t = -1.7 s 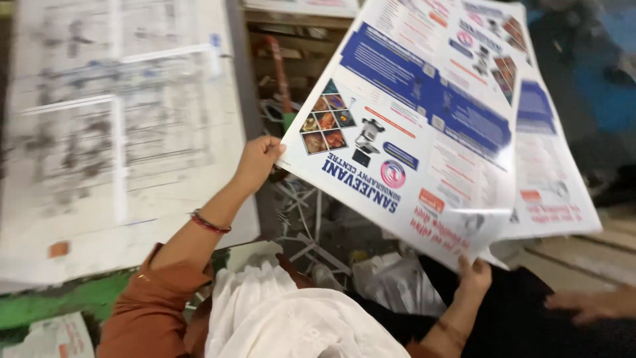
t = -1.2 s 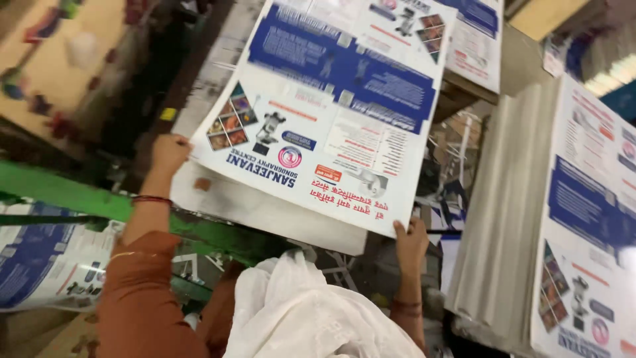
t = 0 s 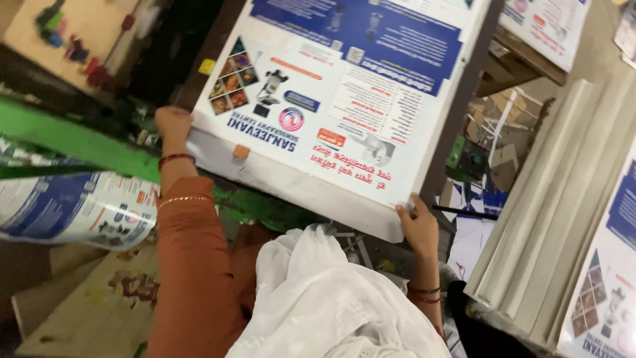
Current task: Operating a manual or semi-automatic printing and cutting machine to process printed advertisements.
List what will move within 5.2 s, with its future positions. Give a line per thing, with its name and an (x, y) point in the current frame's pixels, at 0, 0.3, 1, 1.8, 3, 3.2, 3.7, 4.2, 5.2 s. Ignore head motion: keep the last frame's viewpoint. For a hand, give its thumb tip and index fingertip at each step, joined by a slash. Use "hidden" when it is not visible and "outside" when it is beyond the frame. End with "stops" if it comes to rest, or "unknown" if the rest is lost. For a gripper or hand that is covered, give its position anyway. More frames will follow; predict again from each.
printed advertisement sheet: (356, 25) (389, 57) stops
printed advertisement sheet: (616, 229) (616, 229) (616, 229) (616, 229) outside outside outside (579, 112) (378, 50)
left hand: (194, 117)/(187, 116) (195, 120)/(183, 119) (306, 242)/(308, 233) (353, 274)/(359, 267) (555, 298)/(551, 287) (518, 262)/(524, 253) (439, 142)/(438, 137) (301, 90)/(300, 86) (211, 131)/(205, 128)
right hand: (399, 209)/(417, 196) (430, 234)/(437, 223) (438, 157)/(462, 151) (452, 211)/(462, 202) (594, 280)/(576, 272) outside/(625, 314) (548, 347)/(564, 355) (459, 270)/(465, 265) (427, 202)/(439, 186)

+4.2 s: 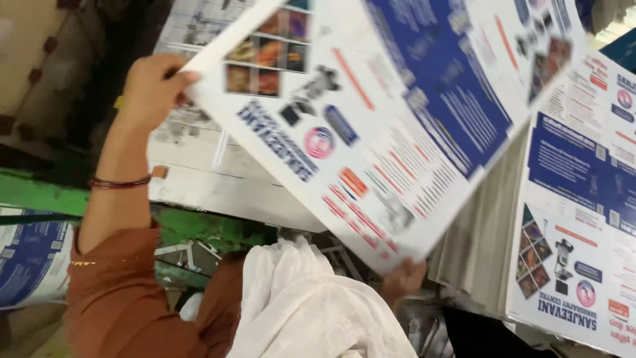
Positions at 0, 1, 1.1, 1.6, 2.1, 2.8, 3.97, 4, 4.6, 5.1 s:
printed advertisement sheet: (437, 70) (290, 42) (290, 38) (296, 59) (475, 31) stops
printed advertisement sheet: (591, 174) (591, 174) (591, 174) (591, 174) (591, 174) (591, 174) (591, 174) (591, 174) (620, 294) (613, 288)
left hand: (197, 77)/(197, 74) (149, 139)/(142, 137) (150, 141)/(141, 142) (148, 138)/(144, 141) (126, 152)/(120, 144) (240, 274)/(245, 267) (317, 271)/(323, 264) (318, 271)/(324, 264) (322, 268)/(327, 260) (485, 327)/(485, 304)
right hand: (401, 255)/(407, 251) (361, 189)/(372, 173) (359, 197)/(369, 177) (352, 205)/(369, 188) (406, 200)/(411, 197) (383, 163)/(407, 153) (479, 286)/(509, 290) (478, 286)/(508, 289) (489, 287)/(500, 284) (505, 290)/(509, 277)

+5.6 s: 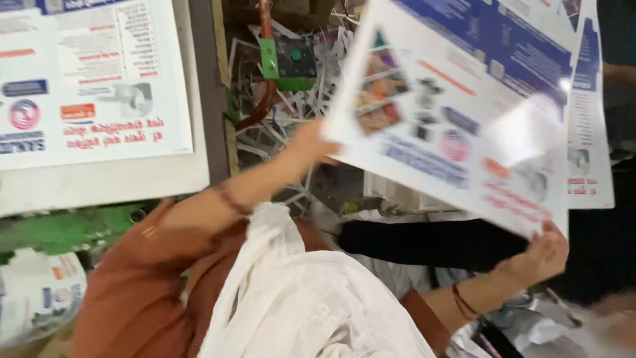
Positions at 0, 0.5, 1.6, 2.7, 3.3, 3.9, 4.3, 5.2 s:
printed advertisement sheet: (487, 45) (433, 59) outside outside stops
printed advertisement sheet: (588, 99) (588, 99) (588, 99) (588, 99) (588, 99) (588, 99) (561, 123) (539, 97)
left hand: (342, 152)/(345, 140) (260, 91)/(273, 69) (55, 148)/(41, 148) (200, 249)/(204, 237) (243, 246)/(247, 240) (302, 197)/(308, 183) (391, 219)/(398, 207) (449, 188)/(451, 180)
right hand: (545, 231)/(543, 223) (453, 240)/(455, 226) (288, 142)/(302, 121) (326, 106)/(347, 90) (315, 102)/(335, 84) (447, 164)/(473, 150) (436, 181)/(455, 175) (455, 164)/(460, 162)

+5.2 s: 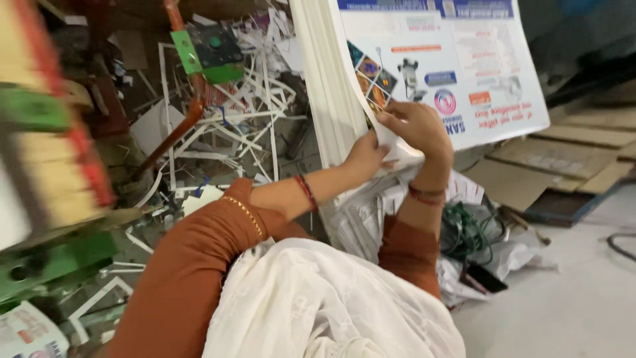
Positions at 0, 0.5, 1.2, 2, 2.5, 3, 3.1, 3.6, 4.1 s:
printed advertisement sheet: (432, 25) outside outside outside stops
printed advertisement sheet: hidden (459, 8) (459, 8) (459, 8) (459, 8) (459, 8) (459, 8) (459, 8) (434, 35)
left hand: (388, 143)/(389, 135) (140, 108)/(146, 104) outside outside (108, 268)/(91, 246) (221, 267)/(233, 251) (234, 255)/(245, 238) (321, 213)/(331, 194) (365, 168)/(365, 148)
right hand: (383, 117)/(390, 114) (420, 189)/(428, 178) (232, 125)/(239, 109) (292, 90)/(302, 80) (260, 76)/(280, 53) (248, 132)/(253, 115) (274, 136)/(279, 119) (370, 137)/(395, 105) (360, 130)/(378, 119)

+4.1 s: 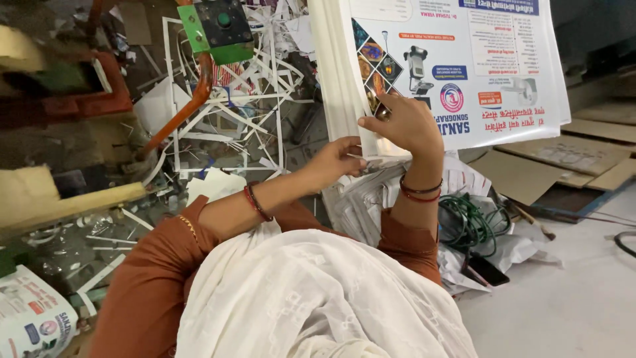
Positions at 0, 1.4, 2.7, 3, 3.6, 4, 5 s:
printed advertisement sheet: (452, 25) outside outside outside stops
printed advertisement sheet: hidden (456, 23) (456, 23) (456, 23) (456, 23) (456, 23) (446, 13)
left hand: (363, 164)/(365, 142) (204, 91)/(209, 65) outside outside (145, 263)/(144, 243) (206, 295)/(212, 279) (332, 153)/(333, 136)
right hand: (361, 123)/(382, 113) (477, 198)/(473, 185) (264, 96)/(269, 88) (294, 79)/(303, 69) (265, 69)/(289, 48) (235, 108)/(242, 94) (504, 214)/(489, 202)

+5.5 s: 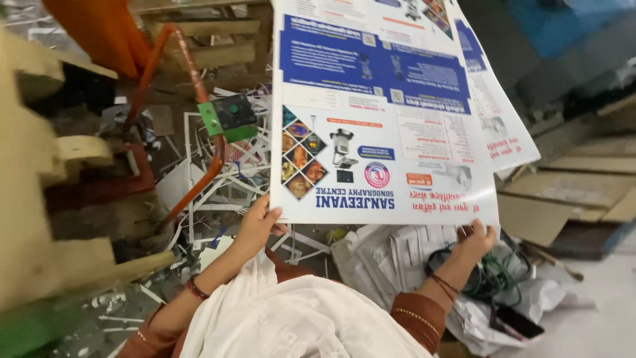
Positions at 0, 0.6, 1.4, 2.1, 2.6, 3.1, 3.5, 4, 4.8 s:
printed advertisement sheet: (378, 68) (375, 61) (145, 49) (68, 100) (69, 88) (70, 98) (58, 116) (58, 116) hidden
left hand: (278, 208)/(281, 198) (246, 178)/(250, 173) outside (24, 278)/(13, 282) (18, 267)/(4, 273) (13, 283)/(5, 288) (26, 303)/(5, 300) (203, 316)/(206, 308) (259, 273)/(266, 268)
right hand: (478, 219)/(482, 217) (464, 238)/(463, 237) (318, 219)/(323, 209) (248, 197)/(255, 170) (247, 184)/(254, 165) (302, 168)/(307, 162) (286, 146)/(301, 127) (266, 149)/(279, 125) (283, 213)/(281, 204)

